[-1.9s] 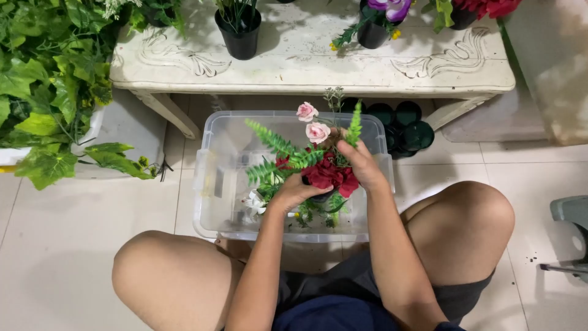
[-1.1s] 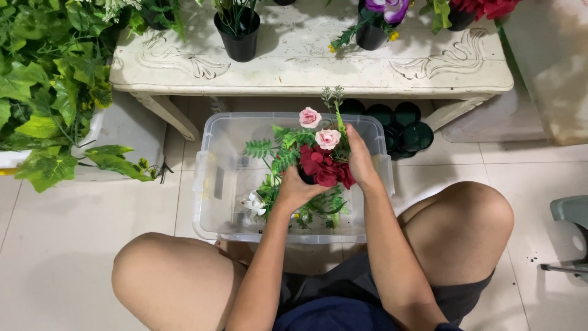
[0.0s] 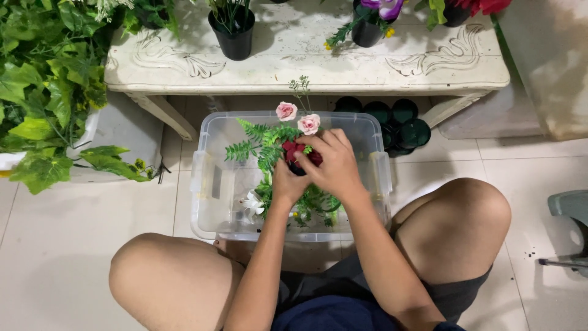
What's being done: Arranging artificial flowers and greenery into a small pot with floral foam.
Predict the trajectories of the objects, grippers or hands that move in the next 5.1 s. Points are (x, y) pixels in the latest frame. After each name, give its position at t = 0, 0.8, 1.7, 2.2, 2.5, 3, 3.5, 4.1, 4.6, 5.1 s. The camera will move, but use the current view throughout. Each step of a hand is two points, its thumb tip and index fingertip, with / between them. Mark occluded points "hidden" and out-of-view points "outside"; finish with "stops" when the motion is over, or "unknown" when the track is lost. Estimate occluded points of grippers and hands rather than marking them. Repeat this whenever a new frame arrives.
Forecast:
left hand: (321, 168)/(298, 164) (311, 169)/(297, 170) (317, 169)/(270, 126) (299, 186)/(292, 171) (320, 166)/(269, 132) (325, 170)/(287, 134) (324, 165)/(299, 154) (320, 160)/(300, 169) (309, 174)/(302, 176) (308, 164)/(299, 167)
right hand: (297, 152)/(299, 141) (278, 165)/(291, 144) (327, 151)/(310, 148) (324, 158)/(312, 142) (323, 152)/(316, 130) (326, 154)/(315, 140) (324, 143)/(328, 121) (311, 143)/(314, 140) (287, 155)/(288, 149) (300, 160)/(295, 153)

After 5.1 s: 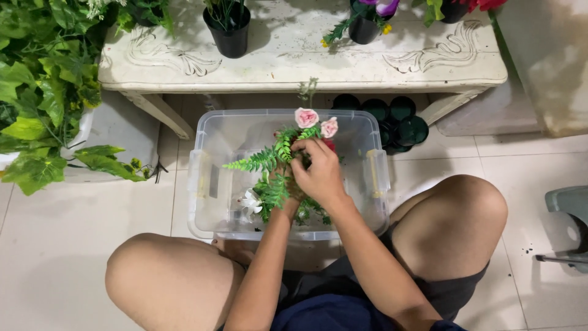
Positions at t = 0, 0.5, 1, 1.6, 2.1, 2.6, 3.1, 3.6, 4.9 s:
left hand: (307, 163)/(298, 167) (302, 171)/(293, 172) (304, 164)/(277, 134) (296, 185)/(291, 168) (309, 169)/(277, 135) (310, 167)/(277, 135) (313, 168)/(281, 138) (313, 172)/(283, 134) (325, 168)/(287, 134)
right hand: (299, 160)/(294, 152) (275, 176)/(293, 158) (307, 149)/(299, 137) (318, 141)/(311, 134) (320, 138)/(313, 130) (318, 149)/(316, 130) (328, 133)/(328, 122) (327, 129)/(327, 121) (324, 144)/(312, 136)

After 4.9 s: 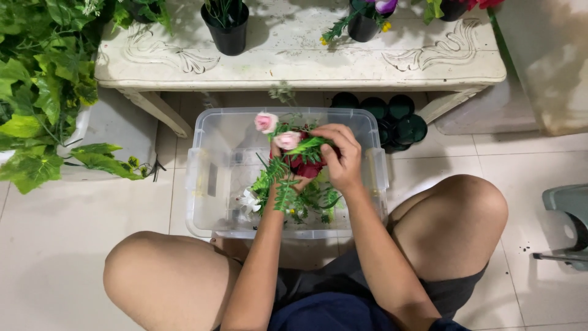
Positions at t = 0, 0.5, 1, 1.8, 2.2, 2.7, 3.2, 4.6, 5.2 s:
small black pot with red and pink flowers and ferns: (300, 154) (302, 153) (299, 152) (300, 148) (326, 134) (326, 131) (328, 129) (295, 144) (299, 146)
left hand: (324, 166)/(286, 132) (319, 165)/(281, 129) (313, 169)/(282, 130) (298, 146)/(284, 123) (269, 169)/(250, 144) (327, 164)/(325, 152) (321, 172)/(306, 142) (317, 149)/(262, 124) (313, 158)/(300, 138)
right hand: (324, 142)/(311, 134) (336, 131)/(345, 118) (325, 135)/(347, 108) (292, 158)/(322, 113) (310, 146)/(347, 105) (314, 148)/(348, 102) (312, 139)/(353, 105) (308, 147)/(331, 110) (334, 136)/(330, 125)

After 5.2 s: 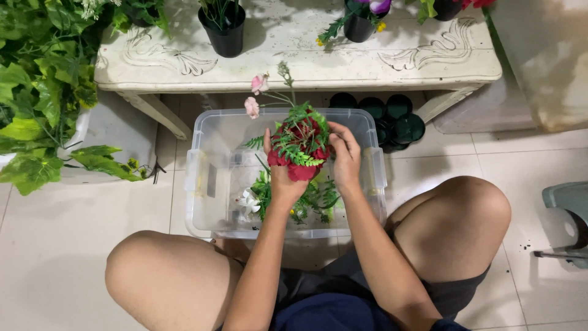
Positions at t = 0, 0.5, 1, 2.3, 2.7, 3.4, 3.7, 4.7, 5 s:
left hand: (311, 159)/(298, 139) (306, 173)/(280, 134) (309, 161)/(292, 137) (324, 176)/(291, 133) (319, 174)/(315, 163) (309, 159)/(273, 137) (318, 155)/(276, 133) (313, 154)/(270, 140) (311, 164)/(279, 137)
right hand: (331, 137)/(327, 126) (337, 129)/(340, 118) (336, 136)/(332, 127) (354, 125)/(343, 114) (328, 132)/(324, 125) (312, 151)/(318, 137) (319, 155)/(316, 145) (333, 132)/(354, 114) (325, 137)/(336, 134)

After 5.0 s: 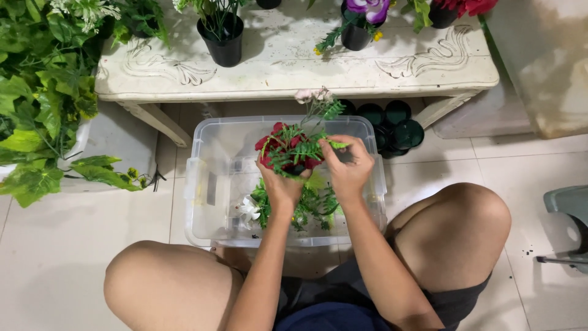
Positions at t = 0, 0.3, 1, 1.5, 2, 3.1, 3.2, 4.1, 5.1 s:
left hand: (307, 170)/(274, 144) (310, 161)/(265, 145) (302, 165)/(266, 150) (309, 165)/(266, 152) (308, 160)/(268, 147) (310, 158)/(273, 143) (311, 158)/(275, 143) (307, 164)/(281, 147) (315, 171)/(286, 148)
right hand: (320, 143)/(330, 140) (302, 153)/(302, 146) (331, 140)/(329, 137) (304, 163)/(302, 158) (302, 166)/(300, 162) (325, 147)/(317, 158) (328, 149)/(320, 150) (330, 159)/(326, 133) (324, 141)/(327, 139)

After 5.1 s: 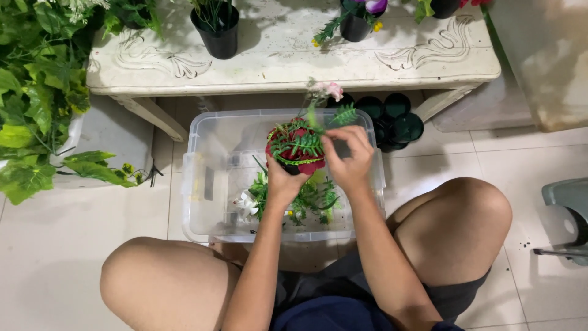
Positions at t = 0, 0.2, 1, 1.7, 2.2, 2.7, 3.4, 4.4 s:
right hand: (323, 135)/(326, 133) (305, 146)/(303, 142) (294, 177)/(294, 141) (300, 157)/(294, 147) (303, 164)/(295, 153) (301, 157)/(299, 141) (303, 149)/(299, 138) (312, 142)/(313, 132)

